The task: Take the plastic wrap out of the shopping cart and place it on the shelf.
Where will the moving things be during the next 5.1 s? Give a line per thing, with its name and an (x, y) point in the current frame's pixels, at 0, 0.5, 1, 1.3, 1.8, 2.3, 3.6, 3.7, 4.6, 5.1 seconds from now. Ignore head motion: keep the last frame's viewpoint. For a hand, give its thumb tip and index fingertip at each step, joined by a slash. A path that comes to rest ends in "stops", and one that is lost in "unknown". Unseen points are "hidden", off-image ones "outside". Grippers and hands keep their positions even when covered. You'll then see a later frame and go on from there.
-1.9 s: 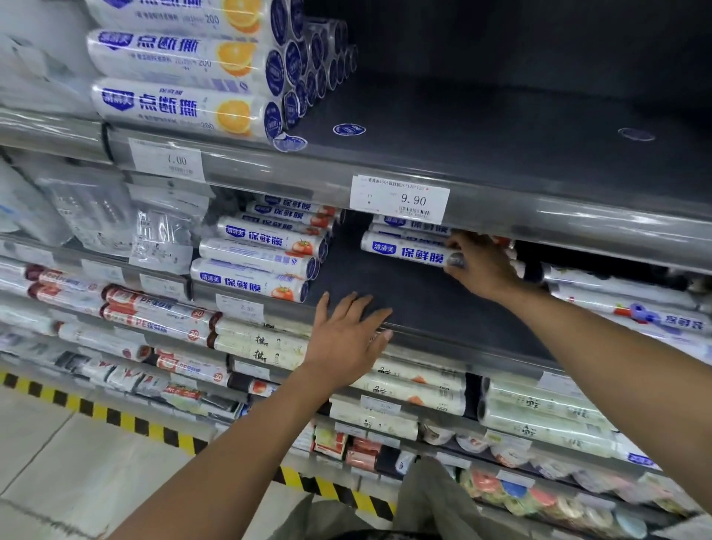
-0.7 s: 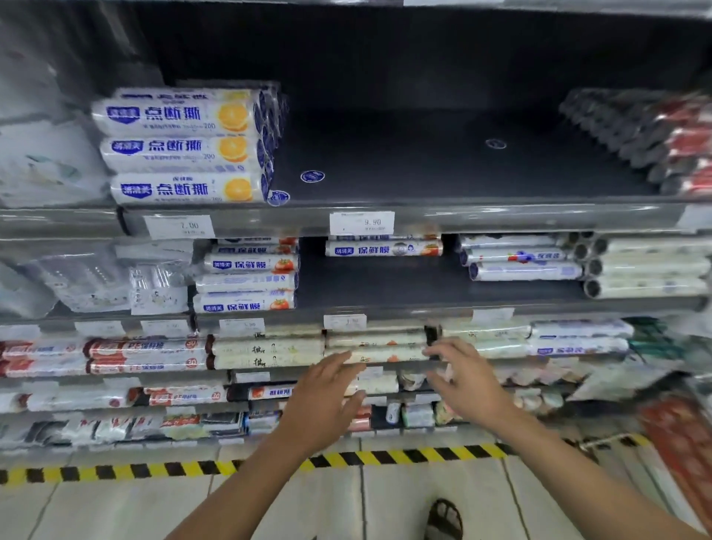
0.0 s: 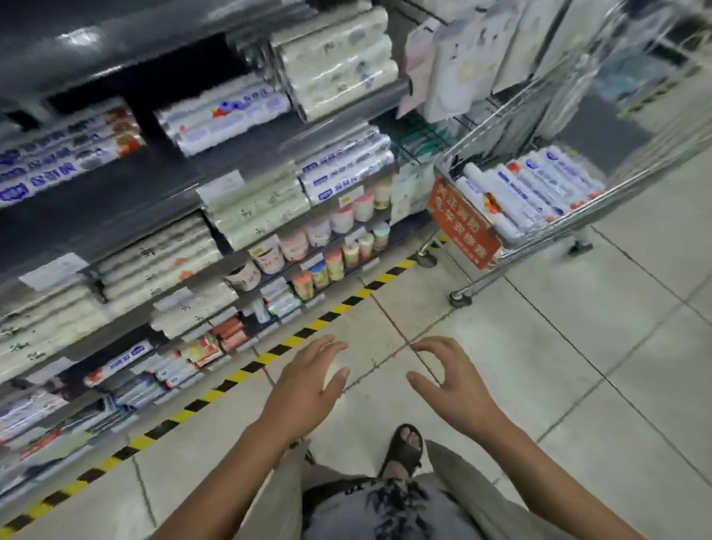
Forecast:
white plastic wrap roll with blue label: (508, 194) (508, 194) (508, 194) (508, 194) (508, 188) (511, 165) (514, 103) (514, 96) (378, 192) (280, 274)
white plastic wrap roll with blue label: (497, 197) (497, 197) (497, 197) (497, 197) (497, 195) (505, 172) (489, 130) (484, 124) (349, 318) (250, 441)
left hand: (346, 368)/(346, 342) (492, 297)/(492, 280) (515, 198)/(517, 190) (517, 173)/(508, 175) (498, 189)/(490, 190) (519, 159)/(499, 170) (512, 110)/(497, 117) (510, 107)/(493, 109) (360, 286)/(334, 290) (265, 395)/(234, 404)
right hand: (408, 373)/(409, 349) (535, 326)/(538, 307) (562, 203)/(563, 191) (550, 177)/(547, 168) (512, 203)/(512, 199) (518, 186)/(510, 180) (515, 99)/(499, 102) (511, 84)/(491, 99) (383, 199)/(366, 196) (287, 288)/(268, 286)

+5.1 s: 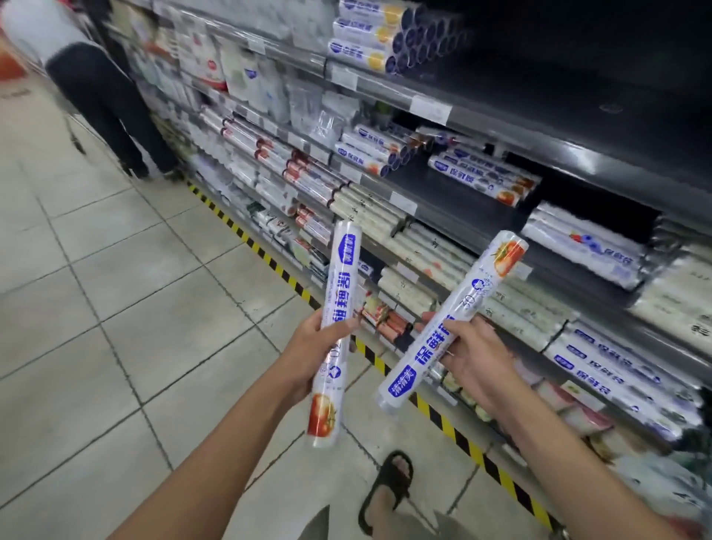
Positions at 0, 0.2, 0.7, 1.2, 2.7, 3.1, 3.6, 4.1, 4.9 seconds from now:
white plastic wrap roll with blue label: (454, 318) (422, 288) (409, 207) (376, 202) (465, 191) (470, 191) (463, 182) stops
white plastic wrap roll with blue label: (335, 333) (320, 299) (323, 232) (325, 203) (346, 168) (359, 172) (366, 174) (380, 169) (459, 188)
left hand: (367, 326)/(355, 314) (344, 300)/(334, 285) (343, 226)/(335, 217) (334, 210)/(341, 198) (343, 145)/(353, 156) (356, 159)/(361, 172) (363, 166)/(362, 173) (382, 171)/(384, 169) (403, 205)/(413, 188)
right hand: (444, 325)/(440, 313) (416, 290)/(413, 276) (405, 204)/(402, 203) (377, 186)/(377, 189) (455, 185)/(468, 176) (461, 188)/(472, 181) (444, 172)/(458, 167) (380, 172)/(384, 155) (455, 190)/(460, 180)

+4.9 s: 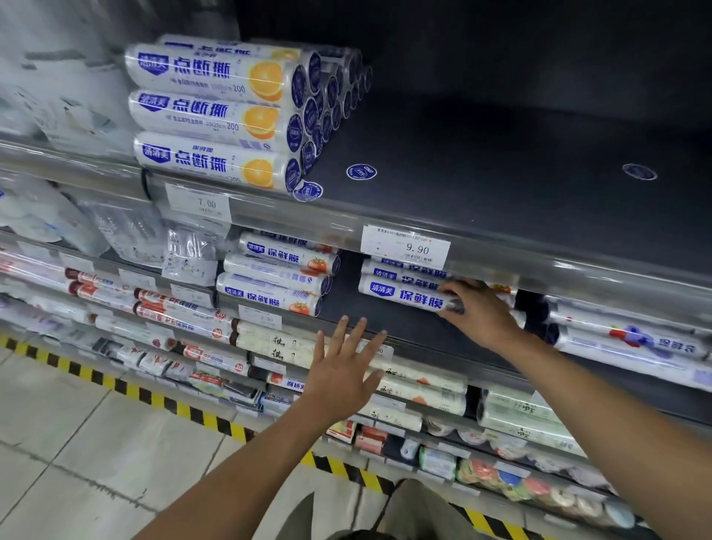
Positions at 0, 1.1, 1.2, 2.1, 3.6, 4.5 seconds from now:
left hand: (380, 367)/(380, 328) (370, 384)/(375, 338) (365, 402)/(370, 356) outside outside outside
right hand: (443, 313)/(441, 293) (436, 330)/(440, 302) (432, 341)/(436, 317) outside outside outside

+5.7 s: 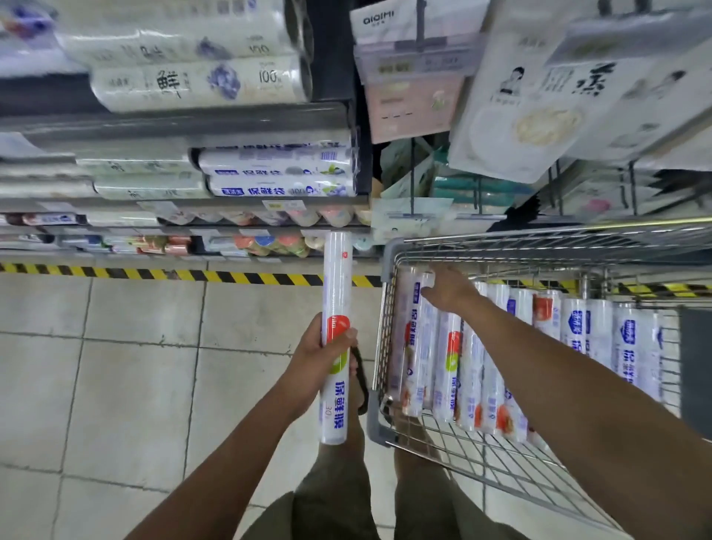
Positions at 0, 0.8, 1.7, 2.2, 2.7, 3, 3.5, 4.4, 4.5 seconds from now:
white plastic wrap roll with blue label: (336, 337) (338, 337) outside outside outside outside outside outside outside
white plastic wrap roll with blue label: (419, 342) (423, 319) (13, 513) outside outside outside outside outside outside
left hand: (355, 332)/(348, 322) (354, 330)/(354, 316) outside/(16, 452) outside outside outside outside outside outside
right hand: (422, 289)/(431, 265) (443, 257)/(455, 223) outside outside outside outside outside outside outside

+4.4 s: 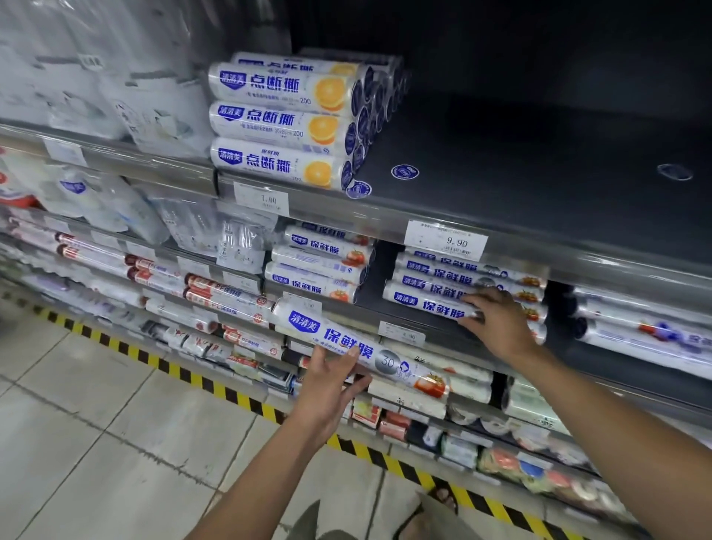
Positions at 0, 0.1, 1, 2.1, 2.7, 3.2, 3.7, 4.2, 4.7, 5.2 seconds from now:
white plastic wrap roll with blue label: (360, 351) (363, 351) (439, 311) (485, 239) (483, 239) hidden hidden hidden hidden hidden
left hand: (356, 351)/(348, 350) (359, 349)/(350, 349) (431, 334)/(426, 321) (431, 326)/(438, 301) (432, 332)/(437, 302) (428, 366)/(433, 333) (453, 522)/(456, 476) outside outside outside
right hand: (463, 324)/(466, 302) (462, 323)/(466, 301) (462, 333)/(464, 304) (496, 245)/(497, 232) (490, 249)/(499, 243) (477, 312)/(485, 294) outside/(536, 526) outside outside outside

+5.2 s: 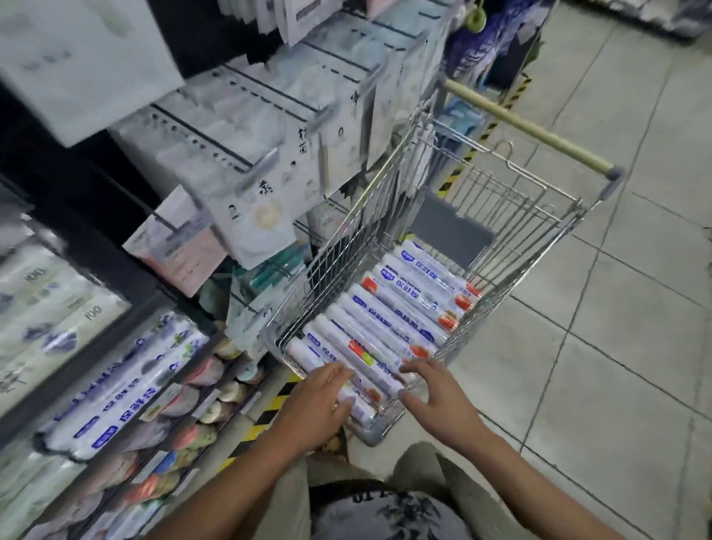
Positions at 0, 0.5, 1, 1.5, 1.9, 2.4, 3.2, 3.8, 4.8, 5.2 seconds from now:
white plastic wrap roll with blue label: (358, 354) (358, 354) (359, 359) (358, 350) (330, 356) (316, 406) (312, 397) (225, 527) outside hidden
white plastic wrap roll with blue label: (372, 342) (372, 342) (372, 342) (372, 342) (372, 342) (370, 341) (371, 334) (298, 411) hidden hidden
left hand: (352, 397)/(351, 373) (327, 363)/(322, 352) (318, 366)/(310, 351) (325, 356)/(316, 350) (337, 333)/(327, 332) (317, 368)/(309, 367) (318, 362)/(305, 365) (236, 521)/(230, 519) unknown
right hand: (400, 391)/(400, 373) (364, 333)/(359, 326) (317, 329)/(313, 315) (324, 321)/(314, 307) (294, 285)/(285, 282) (329, 318)/(326, 303) (366, 343)/(361, 329) (249, 396)/(254, 377) unknown

